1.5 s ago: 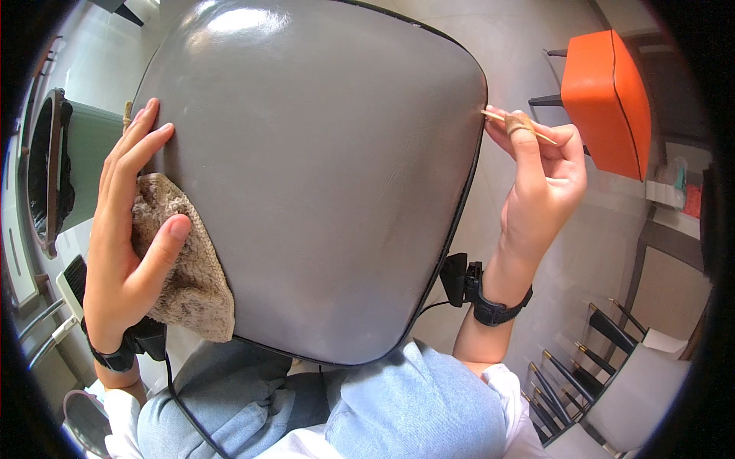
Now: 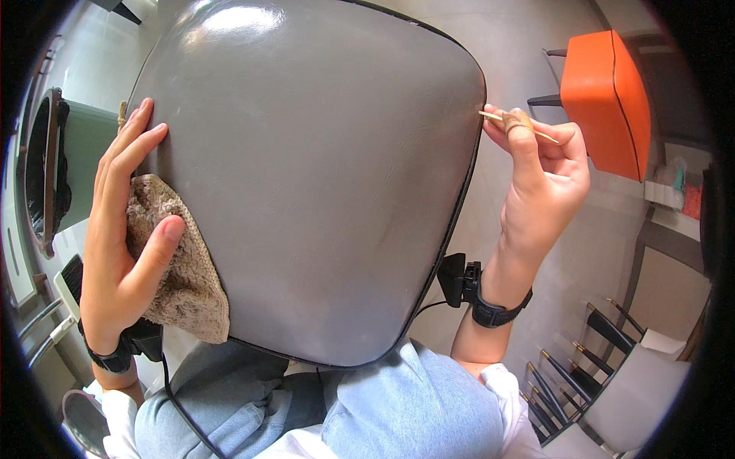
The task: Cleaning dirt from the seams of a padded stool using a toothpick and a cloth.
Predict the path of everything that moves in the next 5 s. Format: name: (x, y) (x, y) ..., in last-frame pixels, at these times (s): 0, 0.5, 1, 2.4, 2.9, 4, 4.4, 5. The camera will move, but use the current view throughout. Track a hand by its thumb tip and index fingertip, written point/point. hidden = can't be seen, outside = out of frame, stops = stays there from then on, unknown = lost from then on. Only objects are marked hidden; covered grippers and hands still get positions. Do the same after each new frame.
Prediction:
beige fluffy cloth: (180, 259) hidden hidden hidden hidden (181, 259) (192, 247) (192, 247)
wooden toothpick: (518, 126) (519, 124) (517, 128) (518, 135) (518, 127) (481, 124) (514, 133) hidden
right hand: (516, 116)/(526, 129) (518, 114)/(528, 126) (515, 116)/(525, 129) (508, 124)/(524, 137) (514, 114)/(528, 133) (486, 145)/(497, 134) (512, 139)/(512, 122) (532, 144)/(524, 130)

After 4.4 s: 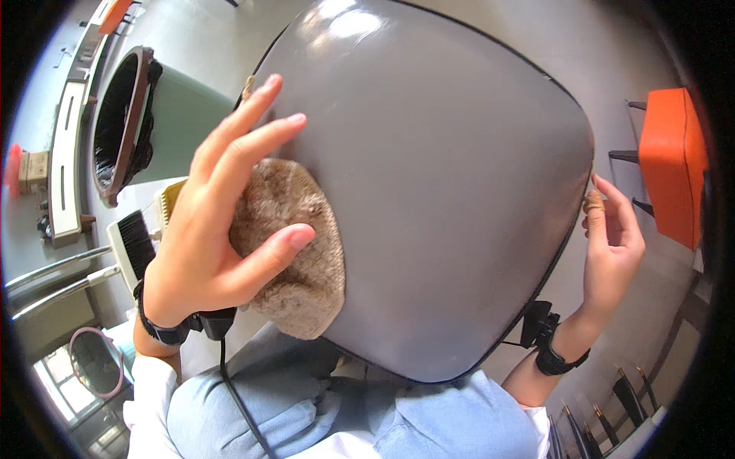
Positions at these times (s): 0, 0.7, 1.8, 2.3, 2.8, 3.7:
gray padded stool: (419, 189) (419, 191) (417, 193) (417, 193) (417, 193) (400, 195)
beige fluffy cloth: (289, 243) (289, 243) (277, 233) (326, 132) stops
wooden toothpick: (594, 190) hidden (558, 277) (573, 270) (570, 262) hidden
left hand: (290, 230)/(291, 118) (217, 163)/(253, 162) (222, 258)/(220, 221) (250, 67)/outside (215, 164)/(227, 141) (237, 190)/(232, 160)
right hand: (591, 196)/(593, 180) (608, 205)/(603, 190) (556, 287)/(564, 264) (570, 282)/(575, 263) (570, 276)/(574, 254) (590, 264)/(593, 246)

